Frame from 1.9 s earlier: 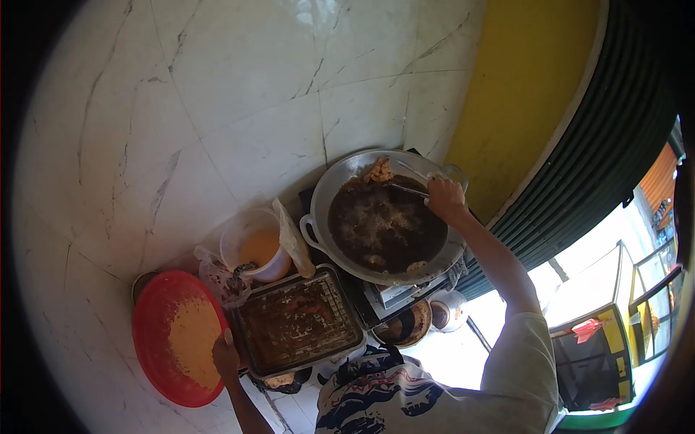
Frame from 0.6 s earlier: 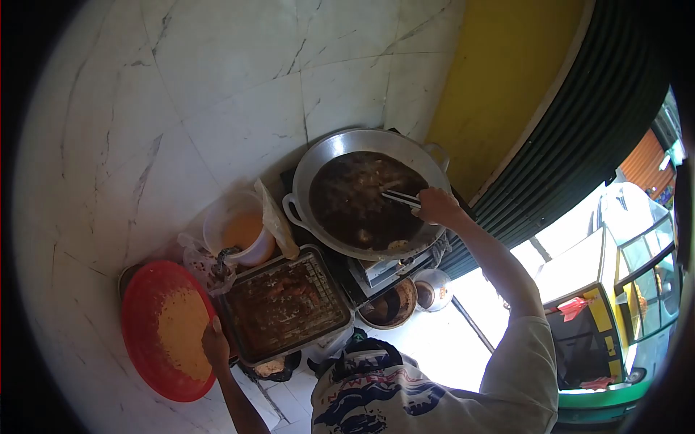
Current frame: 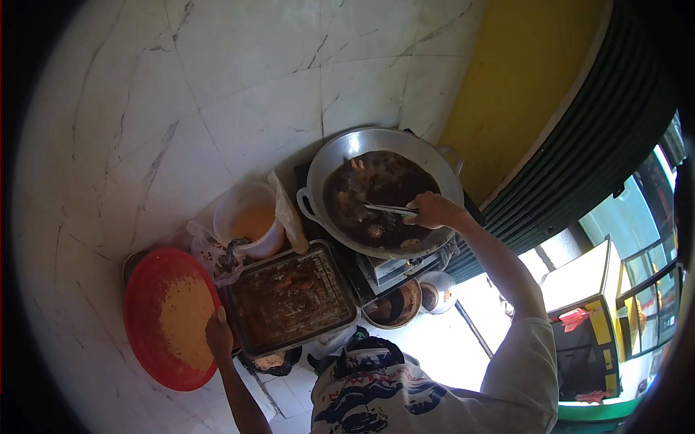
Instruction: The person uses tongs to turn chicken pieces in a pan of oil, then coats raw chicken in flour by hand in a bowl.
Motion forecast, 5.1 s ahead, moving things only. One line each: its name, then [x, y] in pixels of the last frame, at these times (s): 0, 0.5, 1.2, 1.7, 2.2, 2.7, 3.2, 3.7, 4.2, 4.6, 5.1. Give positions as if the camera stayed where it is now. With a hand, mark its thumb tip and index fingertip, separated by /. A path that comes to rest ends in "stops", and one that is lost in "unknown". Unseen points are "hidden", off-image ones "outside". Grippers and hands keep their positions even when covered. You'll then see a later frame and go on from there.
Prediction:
metal tongs: [397, 210] [419, 229] [432, 220] [403, 183] [424, 166] [439, 199] [425, 221] [423, 235] [400, 198] [396, 173] [389, 191]
right hand: [407, 222]/[409, 210] [435, 237]/[435, 227] [452, 237]/[456, 217] [420, 197]/[421, 190] [430, 181]/[438, 171] [458, 209]/[459, 202] [445, 236]/[448, 222] [455, 244]/[456, 230] [416, 209]/[420, 201] [411, 184]/[414, 178] [406, 203]/[409, 193]

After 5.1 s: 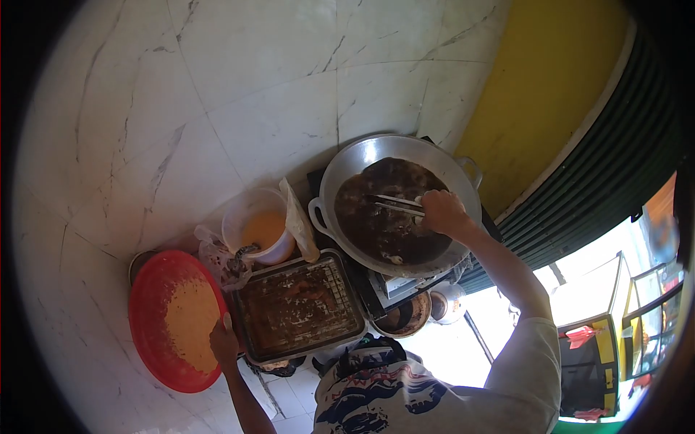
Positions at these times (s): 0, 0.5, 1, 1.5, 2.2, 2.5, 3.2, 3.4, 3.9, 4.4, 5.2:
metal tongs: [405, 205] [410, 232] [458, 231] [439, 205] [453, 185] [464, 210] [460, 252] [458, 254] [450, 251] [434, 224] [429, 184]
right hand: [423, 219]/[426, 208] [430, 246]/[432, 231] [485, 252]/[492, 234] [451, 226]/[459, 205] [469, 203]/[477, 193] [478, 227]/[486, 214] [487, 259]/[490, 261] [482, 253]/[493, 264] [476, 256]/[482, 254] [448, 242]/[455, 227] [440, 203]/[448, 191]

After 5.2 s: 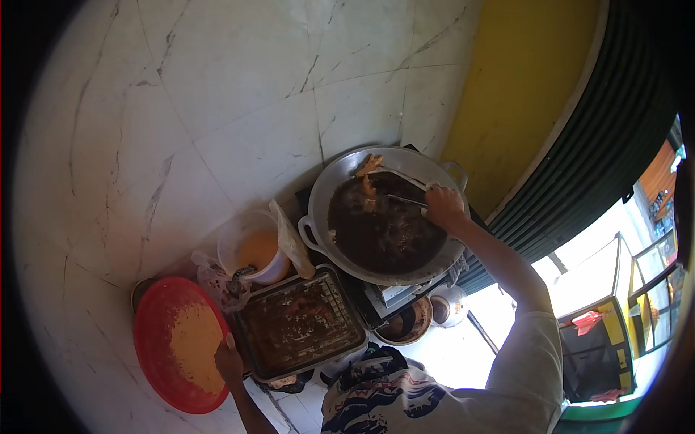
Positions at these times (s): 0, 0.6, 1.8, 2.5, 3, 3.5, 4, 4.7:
metal tongs: [414, 192] [441, 211] [417, 249] [396, 208] [424, 193] [458, 223] [444, 221] [443, 237]
right hand: [427, 210]/[434, 197] [458, 225]/[461, 211] [437, 260]/[439, 243] [407, 225]/[416, 211] [437, 211]/[446, 201] [486, 235]/[487, 221] [468, 228]/[469, 223] [471, 248]/[470, 230]

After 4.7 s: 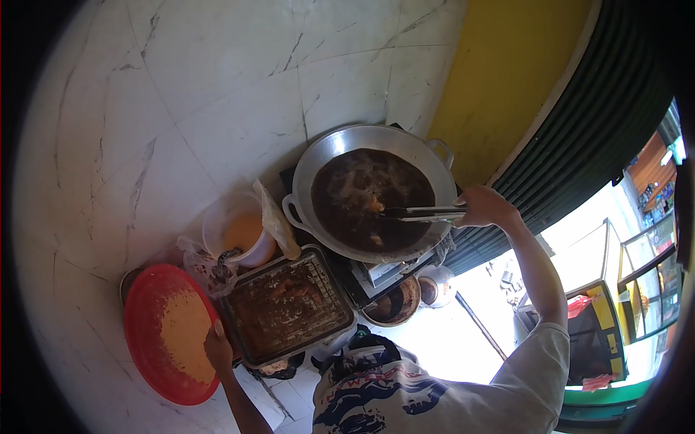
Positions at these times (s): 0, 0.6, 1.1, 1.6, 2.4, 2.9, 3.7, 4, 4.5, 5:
metal tongs: [430, 214] [410, 198] [396, 171] [398, 170] [368, 186] [401, 217] [412, 230] [407, 232] [425, 210] [416, 209]
fried chicken piece: hidden hidden hidden hidden [318, 204] [340, 230] [357, 242] [360, 244] hidden hidden
right hand: [458, 224]/[457, 207] [425, 218]/[433, 199] [417, 183]/[420, 182] [417, 182]/[420, 174] [396, 198]/[389, 172] [431, 227]/[419, 199] [439, 230]/[446, 234] [440, 235]/[445, 231] [445, 229]/[452, 215] [434, 229]/[443, 219]

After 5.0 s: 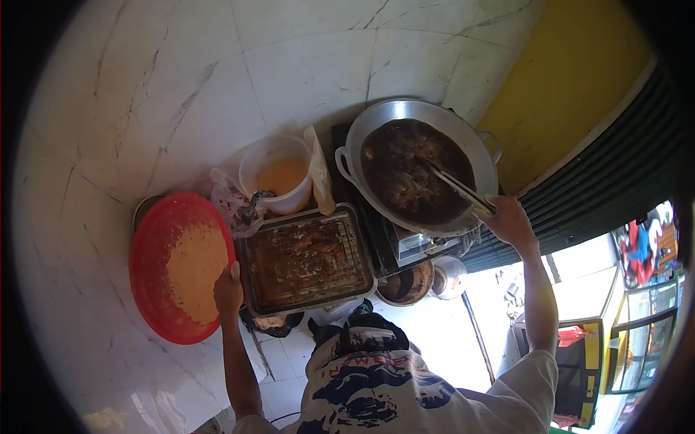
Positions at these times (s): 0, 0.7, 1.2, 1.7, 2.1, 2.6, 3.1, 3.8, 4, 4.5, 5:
metal tongs: [463, 190] [381, 225] [346, 267] [341, 269] [347, 270] stops
left hand: [236, 263]/[229, 268] [236, 265]/[232, 271] [236, 267]/[232, 274] [238, 268]/[231, 270] [238, 267]/[231, 271] [237, 263]/[232, 267] [237, 262]/[232, 266] [237, 262]/[233, 268] [237, 262]/[233, 267] [235, 273]/[227, 274] [225, 318]/[216, 314]
right hand: [479, 212]/[487, 206] [399, 260]/[409, 242] [345, 293]/[361, 265] [347, 293]/[363, 266] [442, 267]/[440, 269] [433, 248]/[439, 242] [434, 247]/[437, 242] [433, 246]/[438, 241] [432, 246]/[435, 241] [433, 261]/[441, 255] [396, 307]/[394, 308]

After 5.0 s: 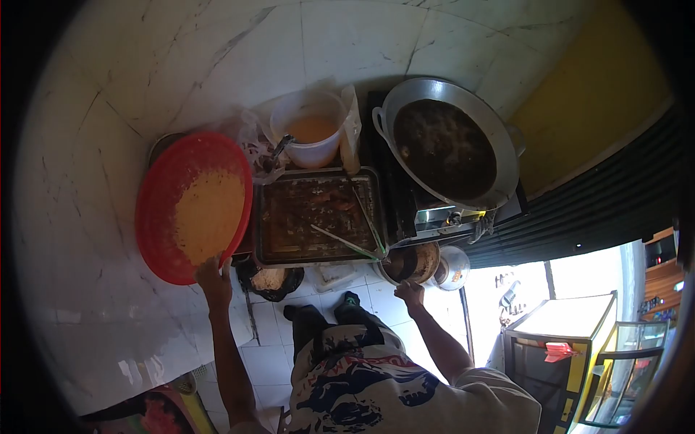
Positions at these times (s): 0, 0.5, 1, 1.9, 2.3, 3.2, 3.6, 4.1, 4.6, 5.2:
plastic bag of raw chicken: [258, 150] [258, 150] [258, 150] [254, 136] stops
raw chicken piece: hidden hidden hidden hidden hidden hidden hidden hidden [215, 155] [193, 173]
left hand: [228, 260]/[219, 254] [218, 270]/[210, 263] [207, 290]/[200, 276] [195, 220]/[196, 212] [226, 129]/[217, 131] [233, 134]/[234, 123] [226, 133]/[230, 123] [225, 138]/[233, 128] [223, 132]/[231, 121] [225, 132]/[230, 122]
right hand: [402, 281]/[399, 282] [306, 268]/[307, 268] [252, 240]/[252, 242] [242, 140]/[250, 132] [233, 144]/[231, 137] [255, 160]/[255, 157] [258, 147]/[261, 144] [254, 139]/[256, 138] [228, 170]/[231, 168] [237, 156]/[245, 146]

